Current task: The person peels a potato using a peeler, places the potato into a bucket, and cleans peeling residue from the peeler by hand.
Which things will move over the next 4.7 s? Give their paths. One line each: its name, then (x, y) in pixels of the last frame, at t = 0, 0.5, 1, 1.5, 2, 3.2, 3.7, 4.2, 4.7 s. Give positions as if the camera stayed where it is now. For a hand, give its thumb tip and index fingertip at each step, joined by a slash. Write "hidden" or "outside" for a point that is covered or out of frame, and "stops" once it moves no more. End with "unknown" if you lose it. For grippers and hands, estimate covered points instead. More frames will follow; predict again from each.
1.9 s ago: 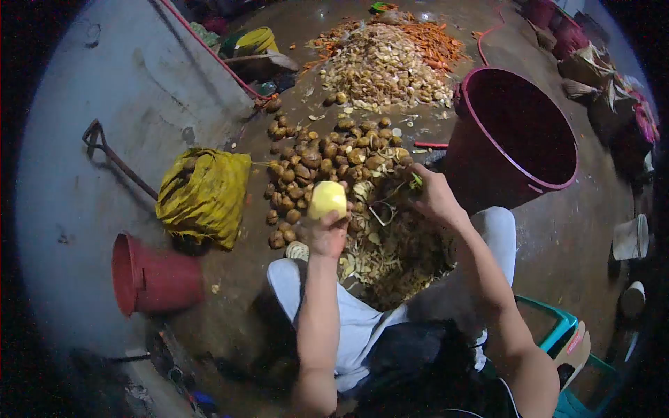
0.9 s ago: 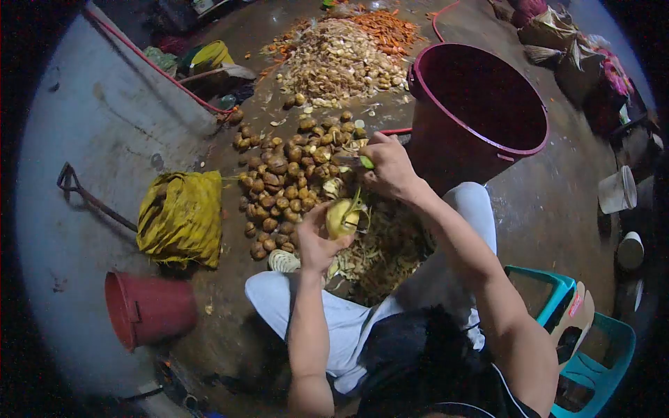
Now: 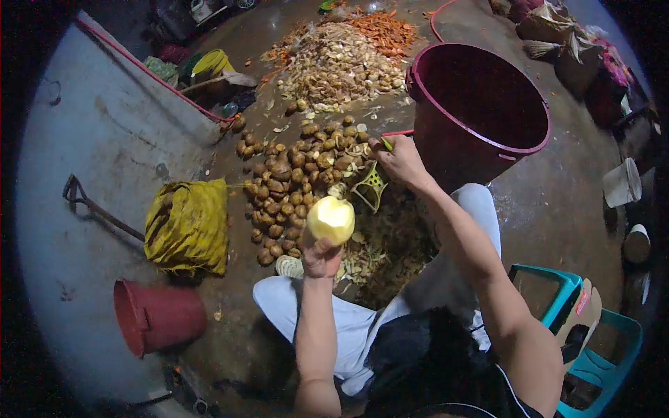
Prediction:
peeled potato: (331, 219) (333, 217) (336, 220) (336, 218) (342, 222) (325, 217) (317, 220) (338, 227) (332, 222)
green peeler with grater handle: (371, 185) (355, 207) (365, 188) (358, 199) (352, 206) (365, 184) (372, 193) (372, 196) (373, 200)
small green-handled knife: (386, 143) (369, 154) (377, 145) (369, 155) (366, 161) (386, 150) (390, 153) stops
left hand: (329, 243)/(323, 207) (335, 237)/(326, 204) (331, 243)/(323, 202) (322, 240)/(326, 212) (341, 244)/(329, 205) (311, 236)/(319, 207) (323, 235)/(317, 204) (356, 238)/(329, 209) (343, 229)/(325, 208)
right hand: (372, 151)/(378, 150) (361, 155)/(369, 157) (368, 148)/(373, 147) (356, 157)/(366, 163) (358, 159)/(367, 151) (373, 151)/(378, 155) (374, 159)/(375, 150) (370, 154)/(376, 158) (370, 160)/(376, 162)

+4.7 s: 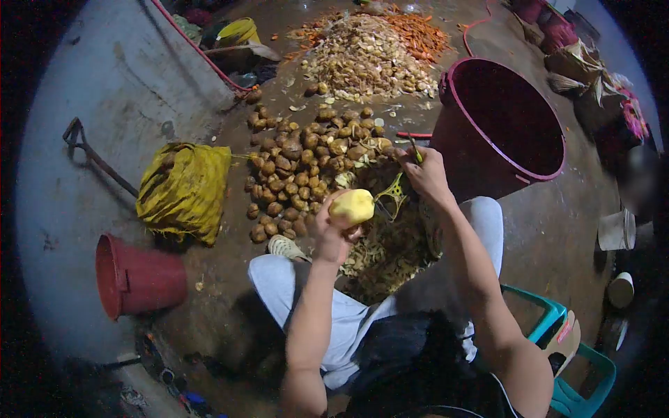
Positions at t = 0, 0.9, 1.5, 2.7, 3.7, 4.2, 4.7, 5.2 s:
peeled potato: (352, 207) (347, 190) (500, 114) hidden hidden hidden hidden hidden
green peeler with grater handle: (394, 193) (430, 191) (493, 178) (377, 198) (362, 225) (355, 195) (347, 162) (332, 161)
small green-handled knife: (416, 153) (457, 155) (520, 157) (404, 172) (419, 190) (414, 198) (407, 184) (385, 189)
left hand: (364, 217)/(346, 192) (335, 190)/(356, 187) (502, 124)/(505, 98) (399, 206)/(371, 179) (358, 186)/(356, 205) (383, 215)/(387, 214) (338, 165)/(361, 151) (336, 165)/(346, 154)
right hand: (399, 153)/(404, 156) (441, 151)/(443, 154) (509, 147)/(505, 155) (383, 167)/(380, 182) (384, 210)/(377, 201) (383, 234)/(374, 224) (384, 196)/(384, 185) (363, 191)/(364, 192)

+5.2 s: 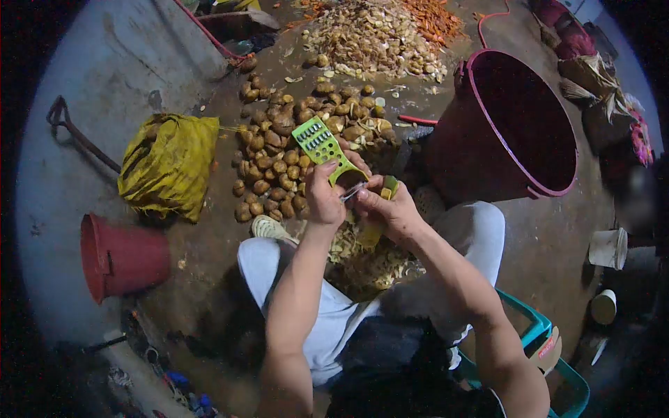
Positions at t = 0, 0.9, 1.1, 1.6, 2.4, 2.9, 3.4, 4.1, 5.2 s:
small green-handled knife: (386, 191) (379, 195) (377, 195) (375, 197) (376, 196) (374, 195) (377, 195) (378, 196) (372, 198)
left hand: (330, 160)/(344, 145) (329, 165)/(343, 152) (332, 166)/(346, 156) (330, 164)/(344, 153) (332, 165)/(346, 153) (329, 166)/(343, 157) stops
right hand: (360, 191)/(360, 192) (348, 200)/(345, 195) (346, 198)/(344, 195) (340, 205)/(339, 186) (343, 206)/(347, 162) (338, 208)/(342, 161) (345, 208)/(341, 188) (352, 196)/(343, 190) (337, 207)/(344, 162)

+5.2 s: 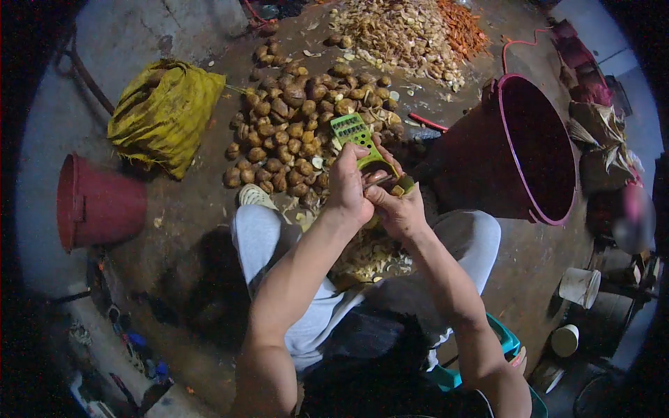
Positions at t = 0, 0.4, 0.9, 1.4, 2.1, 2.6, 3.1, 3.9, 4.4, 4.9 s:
green peeler with grater handle: (359, 144) (341, 142) (321, 154) (328, 157) (334, 158) stops
small green-handled knife: (400, 187) (398, 187) (381, 199) (367, 171) hidden hidden hidden hidden hidden hidden
left hand: (360, 148)/(376, 142) (347, 143)/(363, 139) (314, 142)/(329, 139) (320, 146)/(334, 142) (325, 149)/(343, 145) (323, 150)/(340, 145) (329, 151)/(345, 147) (328, 151)/(347, 146) (326, 152)/(343, 144) (330, 156)/(345, 149)
right hand: (366, 190)/(375, 145) (372, 189)/(371, 186) (379, 179)/(370, 173) (372, 173)/(370, 172) (376, 175)/(378, 171) (376, 173)/(380, 174) (379, 170)/(381, 168) (379, 176)/(380, 172) (375, 178)/(377, 175) (374, 184)/(376, 180)

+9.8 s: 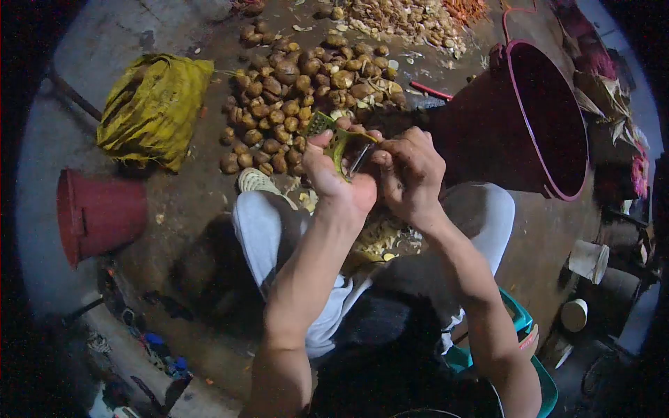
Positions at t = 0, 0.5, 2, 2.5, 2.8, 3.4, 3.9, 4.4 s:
green peeler with grater handle: (334, 137) (337, 136) (337, 136) (318, 122) (312, 115) stops
left hand: (324, 131)/(342, 122) (326, 132)/(343, 123) (323, 133)/(341, 122) (315, 113)/(323, 109) (306, 120)/(331, 86) (324, 142)/(344, 91) (326, 145)/(337, 94) (328, 148)/(340, 103)
right hand: (379, 155)/(381, 149) (385, 154)/(389, 145) (384, 151)/(388, 145) (386, 145)/(385, 155) (386, 144)/(384, 161) (386, 148)/(390, 152) (381, 154)/(386, 157) (375, 162)/(383, 163)

